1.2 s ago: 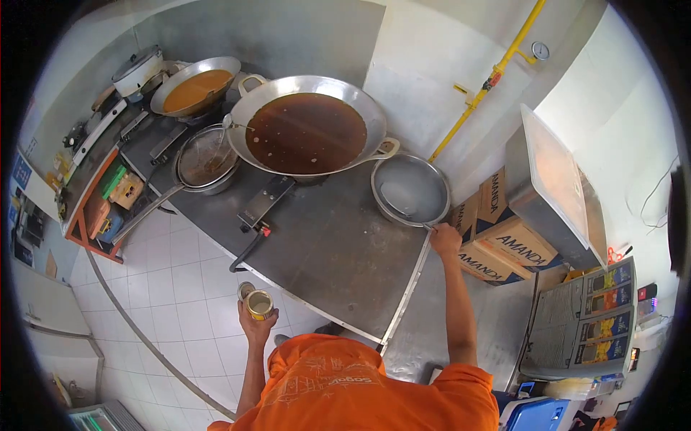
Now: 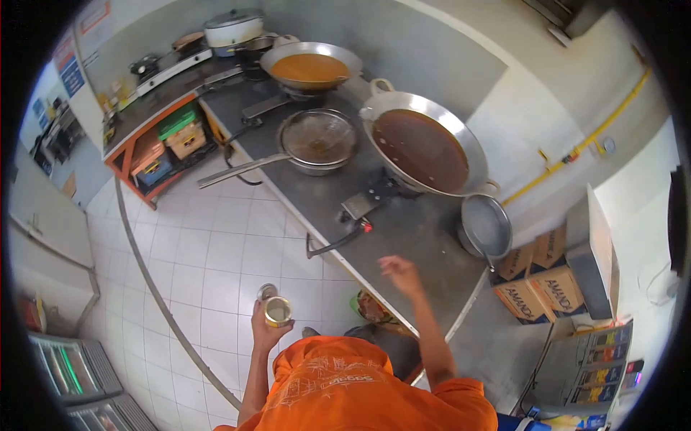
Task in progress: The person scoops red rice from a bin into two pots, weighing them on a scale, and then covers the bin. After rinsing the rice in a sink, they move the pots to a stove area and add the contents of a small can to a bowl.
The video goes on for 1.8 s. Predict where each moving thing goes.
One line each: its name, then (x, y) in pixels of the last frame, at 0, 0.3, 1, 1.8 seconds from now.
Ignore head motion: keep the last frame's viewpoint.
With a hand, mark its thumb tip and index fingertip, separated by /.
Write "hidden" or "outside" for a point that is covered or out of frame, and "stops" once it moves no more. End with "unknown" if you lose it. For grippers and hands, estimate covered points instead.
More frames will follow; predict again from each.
small yellow tin can: (278, 311) (244, 309) (108, 228) (58, 192)
left hand: (293, 323)/(278, 305) (261, 322)/(247, 299) (122, 232)/(116, 225) (64, 193)/(62, 189)
right hand: (386, 267)/(382, 263) (259, 285)/(254, 284) (107, 214)/(105, 211) (59, 188)/(58, 186)

